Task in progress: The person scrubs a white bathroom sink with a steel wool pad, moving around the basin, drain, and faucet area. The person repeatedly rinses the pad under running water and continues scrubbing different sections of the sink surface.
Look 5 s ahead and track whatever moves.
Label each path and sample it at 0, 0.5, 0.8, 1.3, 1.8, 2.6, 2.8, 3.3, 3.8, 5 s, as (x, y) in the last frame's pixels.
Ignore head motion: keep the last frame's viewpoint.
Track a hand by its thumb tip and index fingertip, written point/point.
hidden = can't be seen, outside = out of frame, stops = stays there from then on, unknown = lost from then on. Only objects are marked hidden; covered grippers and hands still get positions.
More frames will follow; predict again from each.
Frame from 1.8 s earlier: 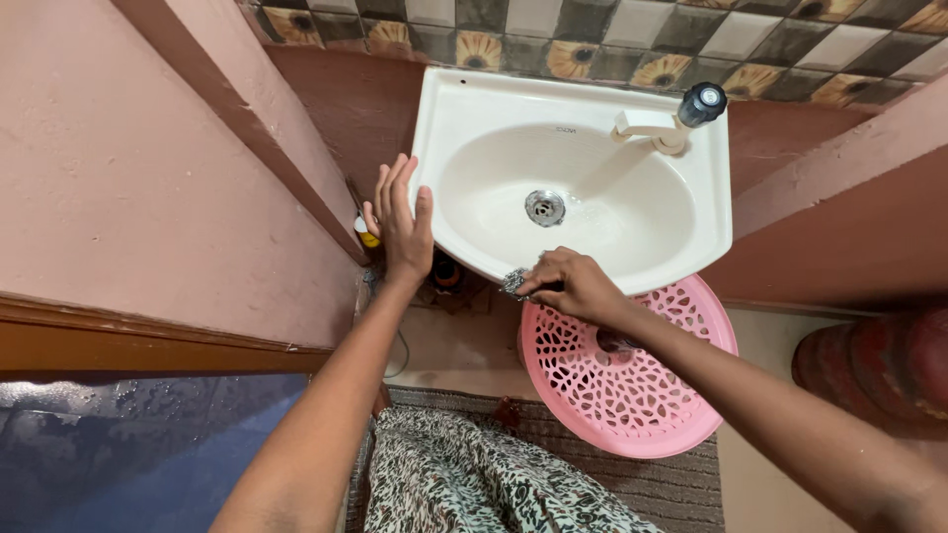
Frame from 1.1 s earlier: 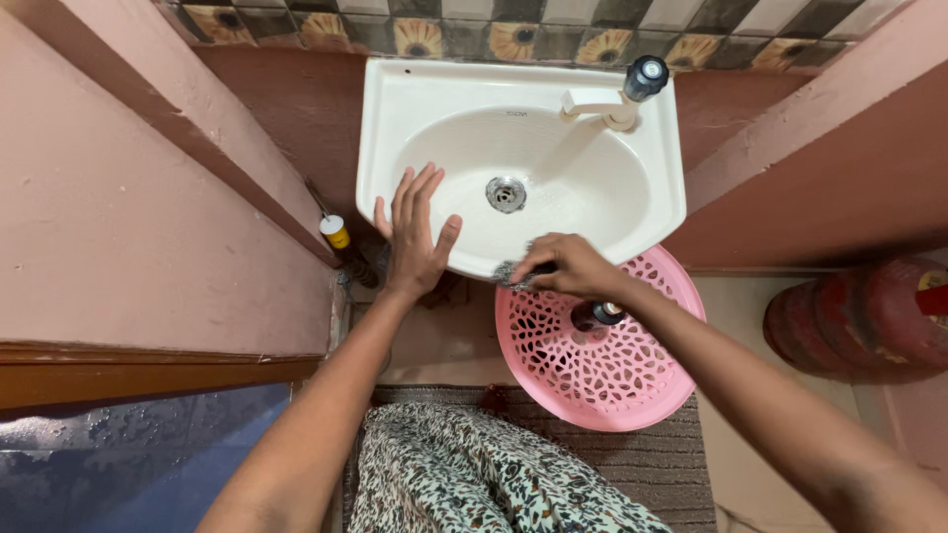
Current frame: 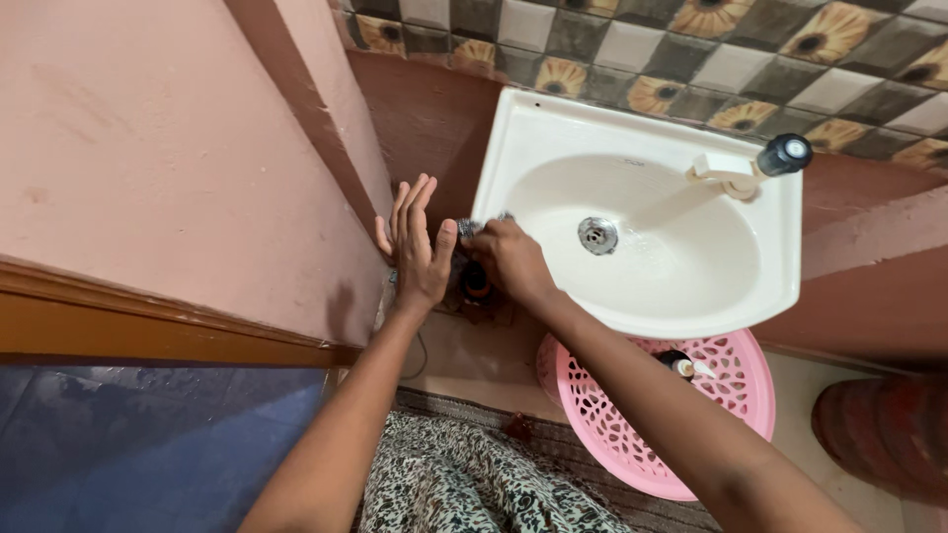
steel wool pad: (474, 228) (473, 234) (572, 301) (614, 317) (612, 316) (729, 305) (726, 309) (768, 206) (792, 196) (777, 205)
left hand: (450, 222)/(430, 182) (449, 219)/(432, 180) (481, 225)/(463, 186) (552, 238)/(533, 189) (645, 279)/(634, 227) (703, 294)/(695, 243) (725, 294)/(718, 243) (753, 259)/(742, 218) (748, 246)/(741, 208) (737, 254)/(725, 217)
right hand: (475, 253)/(465, 239) (485, 259)/(480, 242) (572, 324)/(562, 312) (616, 339)/(608, 328) (614, 336)/(610, 316) (721, 331)/(719, 306) (724, 339)/(715, 310) (761, 226)/(758, 218) (769, 208)/(764, 198) (760, 220)/(758, 212)

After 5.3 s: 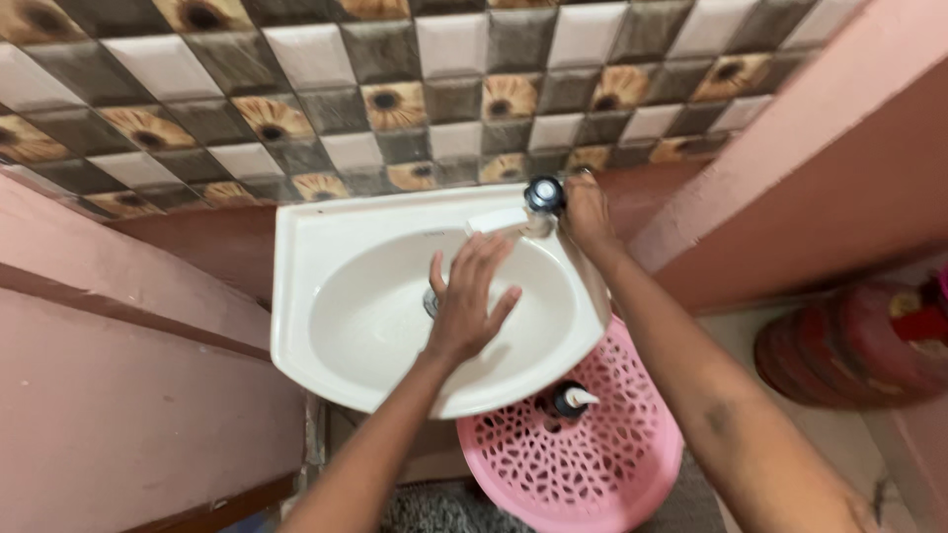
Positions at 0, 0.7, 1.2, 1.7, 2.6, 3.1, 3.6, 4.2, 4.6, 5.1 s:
steel wool pad: (579, 178) (522, 348) (535, 332) (364, 326) (507, 246) (543, 278) (385, 320) (515, 269) (379, 336) (490, 276)
left hand: (518, 291)/(505, 245) (468, 280)/(459, 240) (326, 291)/(327, 255) (285, 293)/(287, 255) (299, 285)/(308, 251) (305, 283)/(316, 252) (301, 293)/(311, 261) (345, 306)/(342, 270) stops
right hand: (566, 202)/(563, 196) (527, 374)/(516, 363) (540, 342)/(527, 335) (351, 312)/(367, 308) (478, 234)/(512, 246) (517, 250)/(549, 267) (377, 323)/(376, 312) (500, 295)/(503, 275) (375, 342)/(372, 325) (486, 300)/(485, 284)

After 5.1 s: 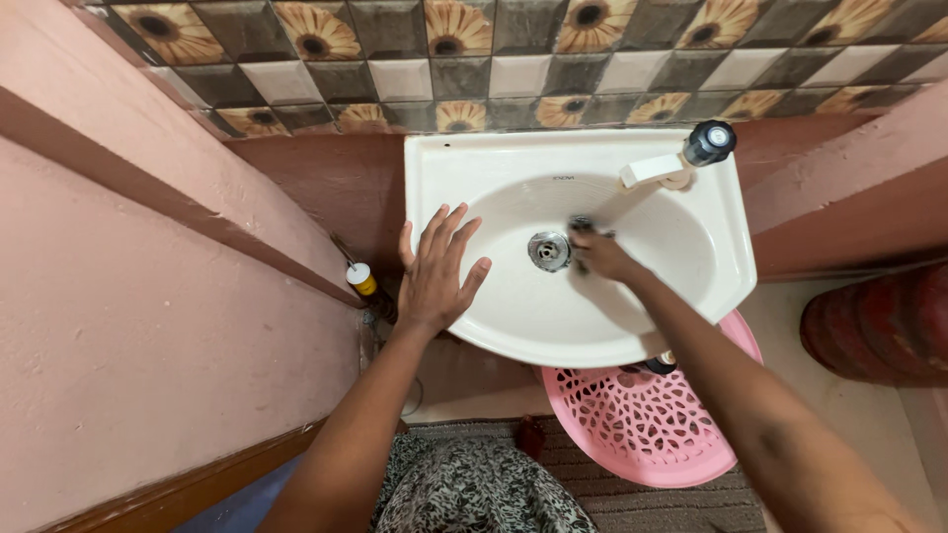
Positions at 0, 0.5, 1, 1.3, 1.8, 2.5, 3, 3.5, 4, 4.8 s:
steel wool pad: (584, 237) (532, 263) (574, 289) (638, 270) (554, 318) (652, 271) (483, 228) (645, 218) (495, 220) (480, 275)
right hand: (579, 262)/(576, 245) (518, 288)/(504, 266) (572, 309)/(552, 298) (603, 322)/(585, 317) (574, 331)/(560, 325) (619, 299)/(633, 295) (490, 230)/(487, 219) (607, 189)/(652, 220) (488, 248)/(511, 209) (476, 276)/(470, 271)

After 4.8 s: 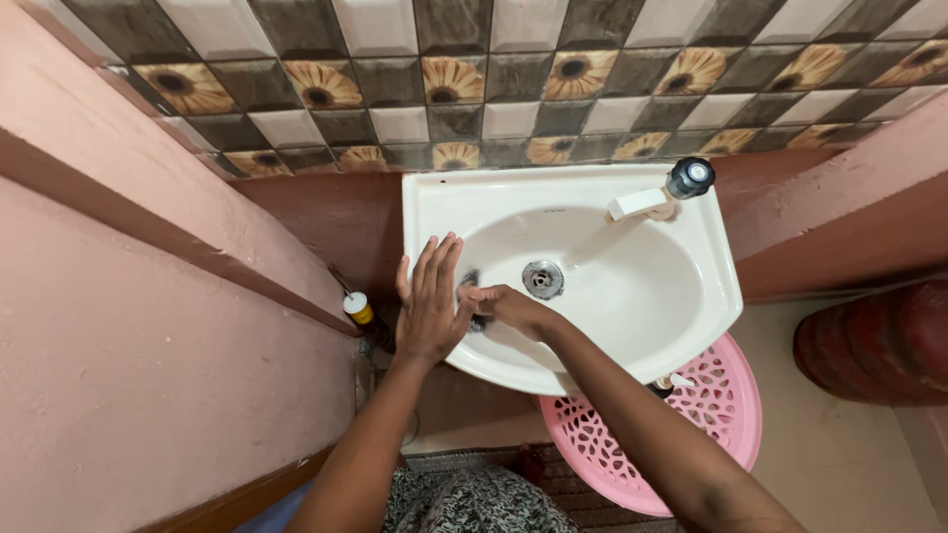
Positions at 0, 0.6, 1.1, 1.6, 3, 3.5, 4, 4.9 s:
steel wool pad: (474, 301) (583, 263) (564, 352) (602, 228) (638, 202) (655, 181) (646, 179) (623, 228)
left hand: (478, 292)/(456, 240) (482, 288)/(461, 241) (486, 287)/(467, 242) (485, 287)/(468, 244) (560, 222)/(548, 197) (594, 204)/(581, 190) (591, 200)/(580, 185) (541, 200)/(539, 187)
right hand: (470, 301)/(464, 296) (576, 292)/(569, 271) (574, 359)/(553, 355) (643, 248)/(615, 238) (648, 229)/(649, 198) (640, 221)/(635, 194) (633, 201)/(628, 184) (616, 194)/(607, 202)

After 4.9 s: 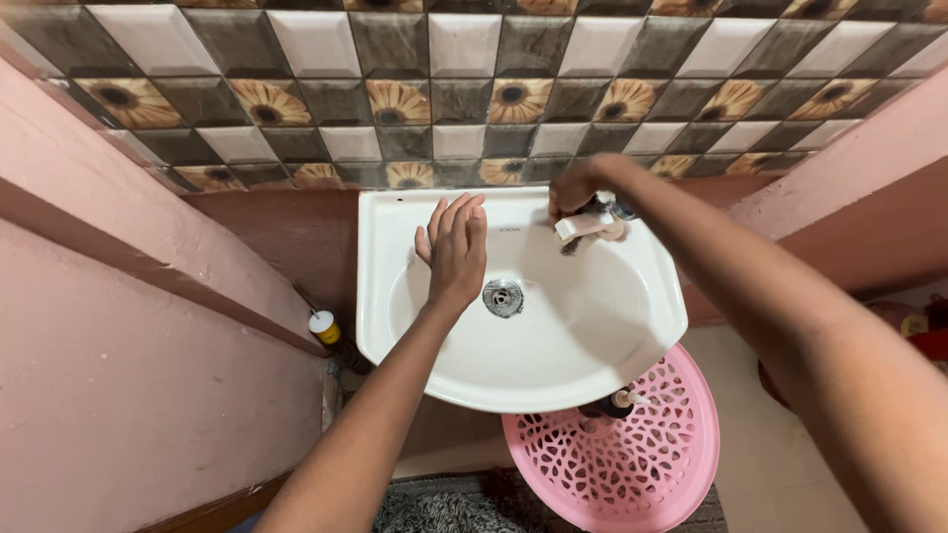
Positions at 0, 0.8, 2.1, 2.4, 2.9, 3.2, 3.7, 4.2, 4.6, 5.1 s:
steel wool pad: (570, 240) (527, 224) (561, 247) (584, 228) (534, 225) (539, 215) (574, 242) (543, 220) (548, 234) (551, 236)
left hand: (479, 212)/(482, 199) (480, 211)/(485, 199) (492, 207)/(495, 193) (489, 206)/(494, 192) (480, 207)/(485, 191) (475, 210)/(480, 196) (477, 217)/(480, 203) (498, 220)/(501, 205) (487, 224)/(490, 209) (482, 221)/(485, 207)
right hand: (562, 206)/(555, 214) (540, 229)/(527, 233) (569, 235)/(582, 230) (575, 244)/(581, 221) (549, 255)/(540, 238) (553, 244)/(542, 228) (585, 278)/(570, 262) (546, 259)/(538, 240) (566, 268)/(546, 248) (572, 267)/(557, 250)

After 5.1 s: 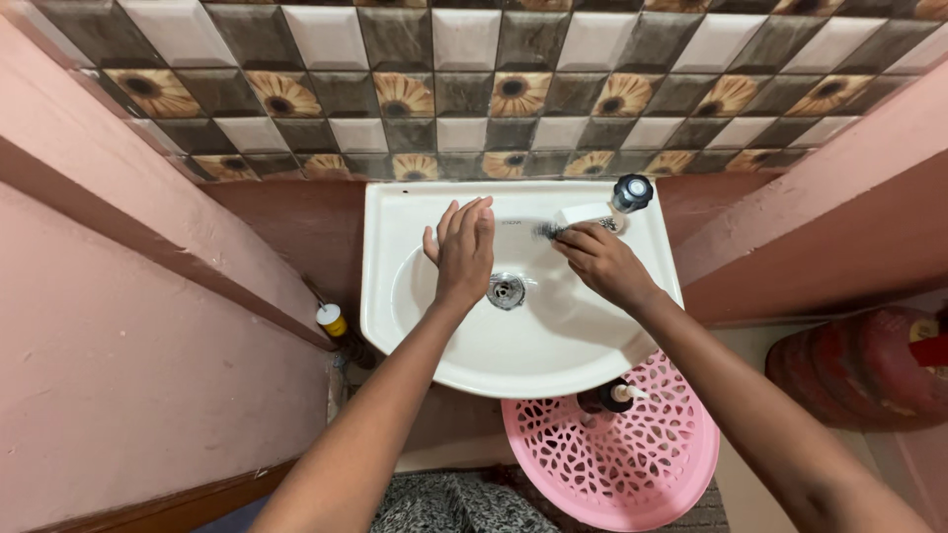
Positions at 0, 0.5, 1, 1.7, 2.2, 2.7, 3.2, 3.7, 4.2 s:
steel wool pad: (555, 231) (522, 221) (564, 239) (679, 233) (607, 194) (651, 209) (612, 226) (611, 234) (633, 194)
left hand: (488, 213)/(491, 201) (489, 218)/(492, 204) (459, 233)/(465, 220) (523, 224)/(527, 212) (524, 225)/(526, 214) (525, 220)/(529, 209) (525, 213)/(528, 204) stops
right hand: (575, 261)/(561, 244) (545, 245)/(544, 243) (552, 243)/(561, 224) (693, 218)/(693, 220) (606, 175)/(609, 173) (640, 222)/(654, 205) (617, 230)/(640, 204) (618, 228)/(634, 208) (653, 182)/(636, 163)

